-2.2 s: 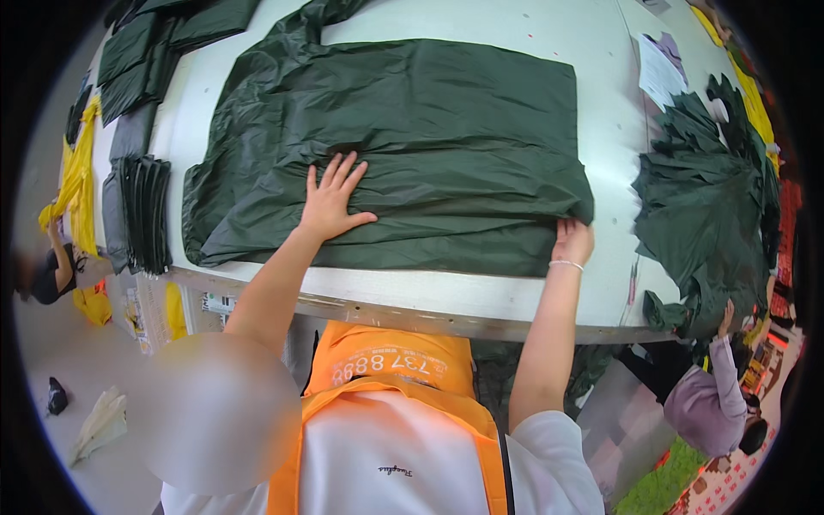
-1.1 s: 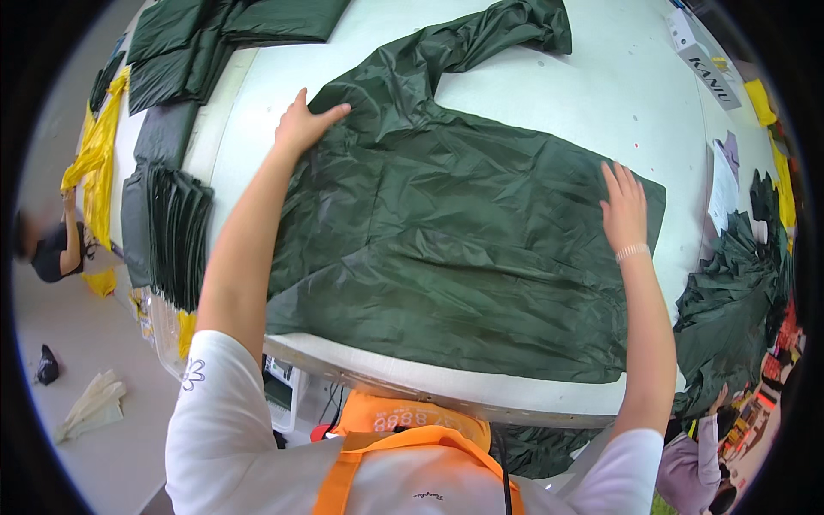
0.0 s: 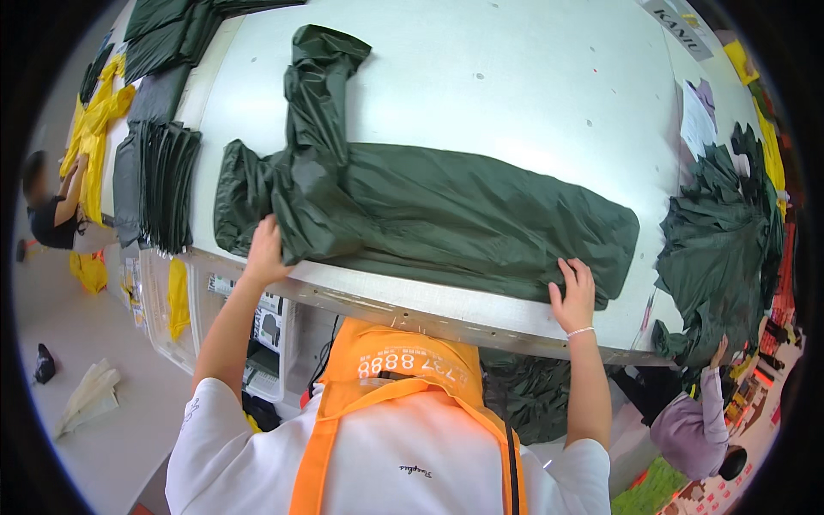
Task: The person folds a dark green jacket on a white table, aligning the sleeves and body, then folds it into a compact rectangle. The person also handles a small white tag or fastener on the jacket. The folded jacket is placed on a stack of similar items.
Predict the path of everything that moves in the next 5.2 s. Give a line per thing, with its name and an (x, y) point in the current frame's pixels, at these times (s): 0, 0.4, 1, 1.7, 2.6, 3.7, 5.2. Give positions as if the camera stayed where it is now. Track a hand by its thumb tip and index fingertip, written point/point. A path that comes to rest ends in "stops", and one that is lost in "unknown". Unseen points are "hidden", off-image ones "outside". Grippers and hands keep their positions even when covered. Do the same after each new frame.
dark green jacket: (431, 216) (419, 242) (379, 250) (436, 273) (471, 254) (502, 261) (401, 239)
left hand: (297, 254)/(289, 223) (329, 294)/(326, 267) (319, 291)/(319, 271) (287, 238)/(265, 191) (376, 234)/(360, 182) (555, 305)/(572, 262) (414, 214)/(392, 189)
right hand: (555, 286)/(564, 264) (399, 71)/(404, 67) (709, 271)/(708, 225) (677, 376)/(669, 374) (655, 284)/(649, 284) (594, 271)/(614, 254) (490, 232)/(499, 204)

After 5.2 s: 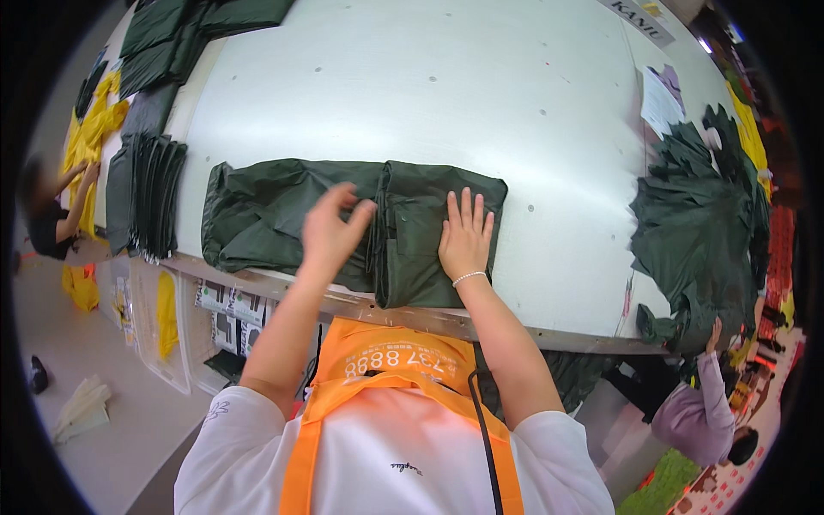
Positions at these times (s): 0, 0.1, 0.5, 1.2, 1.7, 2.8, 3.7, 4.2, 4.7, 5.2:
dark green jacket: (360, 232) (356, 230) (327, 215) (270, 215) (255, 222) (260, 204) (266, 206) (362, 217) (395, 196) (383, 238)
folded dark green pants: (149, 109) (149, 109) (149, 109) (149, 109) (162, 110) (374, 217) (346, 213) hidden hidden hidden
left hand: (369, 205)/(350, 185) (325, 187)/(302, 166) (305, 196)/(284, 158) (365, 253)/(372, 199) (362, 265)/(365, 201) (318, 218)/(326, 192) (201, 237)/(206, 234) (370, 305)/(367, 298) (390, 270)/(395, 242) (358, 287)/(323, 263)
right hand: (448, 222)/(455, 193) (449, 222)/(456, 193) (418, 206)/(423, 177) (210, 115)/(220, 117) (188, 106)/(196, 110) (456, 228)/(460, 212) (371, 241)/(369, 201) (405, 205)/(421, 182) (449, 178)/(474, 146) (434, 244)/(481, 220)

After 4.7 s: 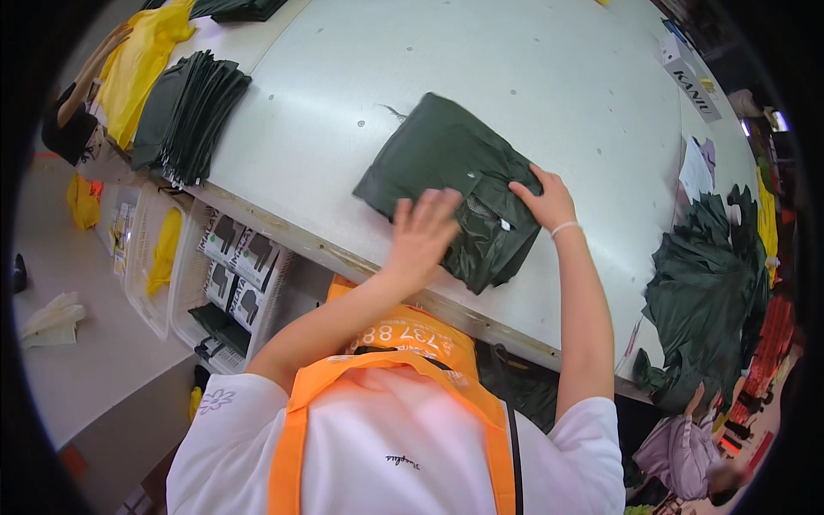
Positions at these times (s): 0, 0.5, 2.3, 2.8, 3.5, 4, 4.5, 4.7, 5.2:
dark green jacket: (457, 187) (438, 222) (354, 141) (433, 151) (373, 255) (393, 213) (418, 212) (421, 254) (448, 253)
dark green pouch with printed front: (157, 116) (157, 116) (155, 128) (233, 89) (378, 128) (406, 119) (394, 101) (370, 136) (385, 140)
left hand: (435, 256)/(449, 229) (399, 265)/(365, 233) (193, 116)/(182, 107) (272, 150)/(275, 124) (376, 168)/(381, 163) (334, 184)/(342, 176) (332, 187)/(338, 186) (362, 265)/(369, 258) (421, 243)/(425, 237)
right hand: (511, 185)/(535, 163) (491, 238)/(530, 230) (347, 191)/(365, 142) (423, 179)/(445, 172) (394, 334)/(407, 290) (388, 246)/(408, 218) (408, 239)/(428, 211) (402, 223)/(423, 213) (392, 226)/(398, 217)

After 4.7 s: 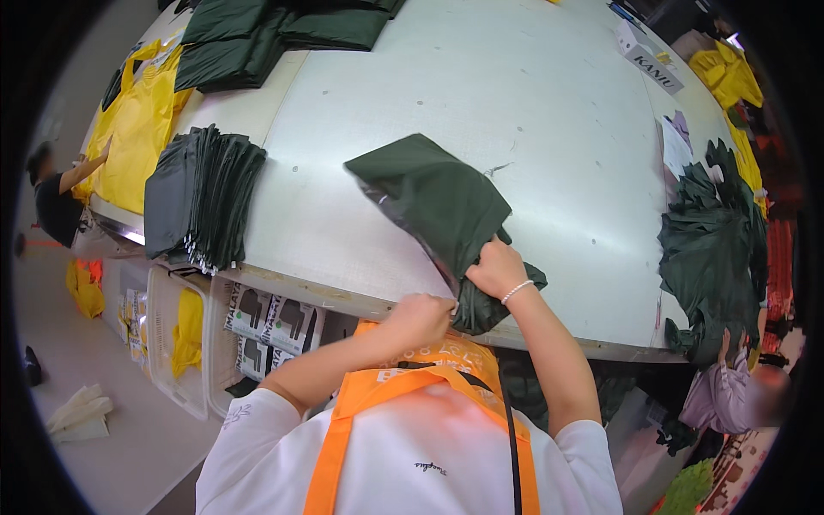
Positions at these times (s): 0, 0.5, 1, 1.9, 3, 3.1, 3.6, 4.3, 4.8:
dark green jacket: (487, 294) (507, 288) (470, 278) (452, 226) (498, 222) (502, 228) (511, 240) (525, 231) (528, 225)
dark green pouch with printed front: (431, 200) (443, 200) (512, 198) (464, 187) (484, 184) (484, 190) (478, 196) (482, 186) (481, 186)
left hand: (443, 315)/(446, 308) (492, 285)/(494, 279) (430, 264)/(450, 216) (414, 242)/(417, 228) (463, 248)/(506, 244) (463, 267)/(503, 253) (474, 271)/(518, 249) (476, 239)/(529, 222) (478, 237)/(527, 218)
right hand: (466, 270)/(478, 257) (454, 275)/(457, 265) (499, 238)/(516, 219) (439, 273)/(440, 270) (467, 255)/(456, 254) (471, 258)/(462, 260) (484, 274)/(474, 270) (495, 270)/(495, 267) (511, 273)/(512, 267)

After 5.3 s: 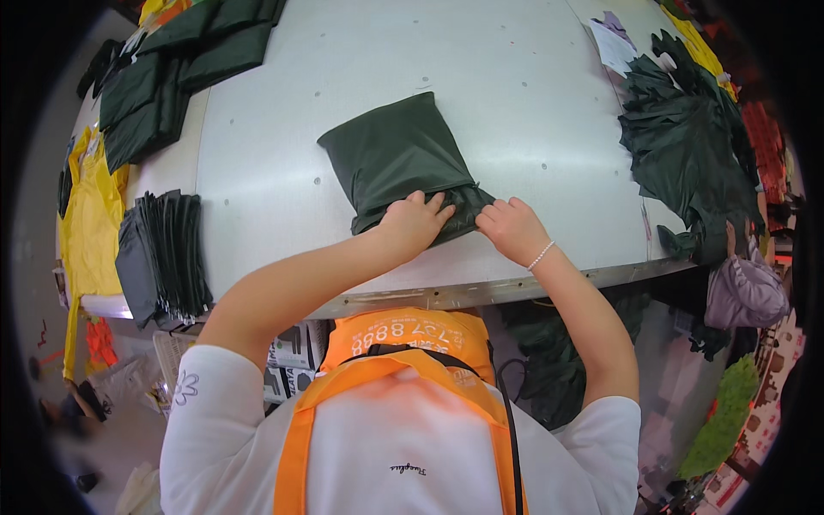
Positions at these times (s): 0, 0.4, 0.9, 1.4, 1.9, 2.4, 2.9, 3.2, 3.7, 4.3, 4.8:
dark green jacket: (451, 206) (475, 198) (497, 215) (505, 225) hidden hidden hidden hidden hidden hidden hidden
dark green pouch with printed front: (399, 161) (417, 160) (437, 186) (434, 219) (433, 247) (430, 246) (422, 245) (428, 247) (427, 241) (431, 240) (438, 244)
left hand: (417, 230)/(451, 204) (447, 213)/(479, 187) (467, 229)/(488, 202) (479, 277)/(491, 266) (491, 258)/(501, 229) (490, 243)/(493, 211) (457, 248)/(461, 207) (470, 238)/(474, 204) (482, 233)/(482, 200) (471, 213)/(468, 199) (473, 189)/(467, 177)
right hand: (487, 225)/(486, 225) (421, 264)/(419, 248) (468, 272)/(469, 269) (485, 288)/(491, 290) (514, 240)/(518, 241) (499, 215)/(506, 223) (477, 215)/(480, 217) (492, 221)/(493, 222) (500, 209)/(501, 211) (486, 220)/(491, 223) (488, 183)/(482, 174)

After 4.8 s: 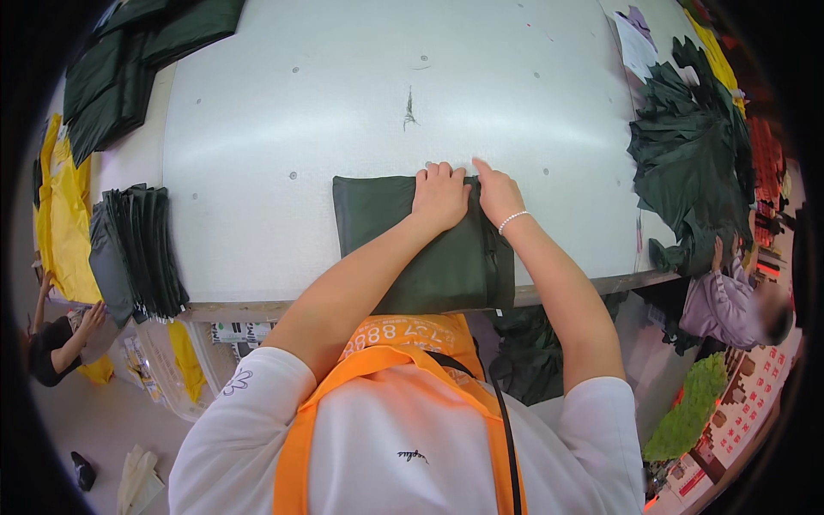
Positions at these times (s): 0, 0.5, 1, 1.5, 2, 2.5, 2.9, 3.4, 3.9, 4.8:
dark green pouch with printed front: (422, 245) (422, 243) (421, 241) (417, 239) (420, 240) (420, 239) (418, 237) (454, 249) (403, 266) (273, 437)
left hand: (465, 189)/(460, 173) (459, 175)/(452, 175) (481, 221)/(465, 173) (472, 210)/(464, 172) (470, 173)/(455, 176) (462, 171)/(451, 175) (471, 174)/(453, 177) (522, 221)/(505, 217) (361, 310)/(321, 293) (274, 445)/(278, 446)
right hand: (482, 183)/(475, 171) (481, 187)/(480, 187) (504, 245)/(508, 238) (481, 246)/(480, 241) (476, 193)/(480, 187) (476, 187)/(477, 187) (489, 252)/(489, 252) (506, 298)/(494, 290) (464, 262)/(479, 245) (317, 391)/(316, 373)

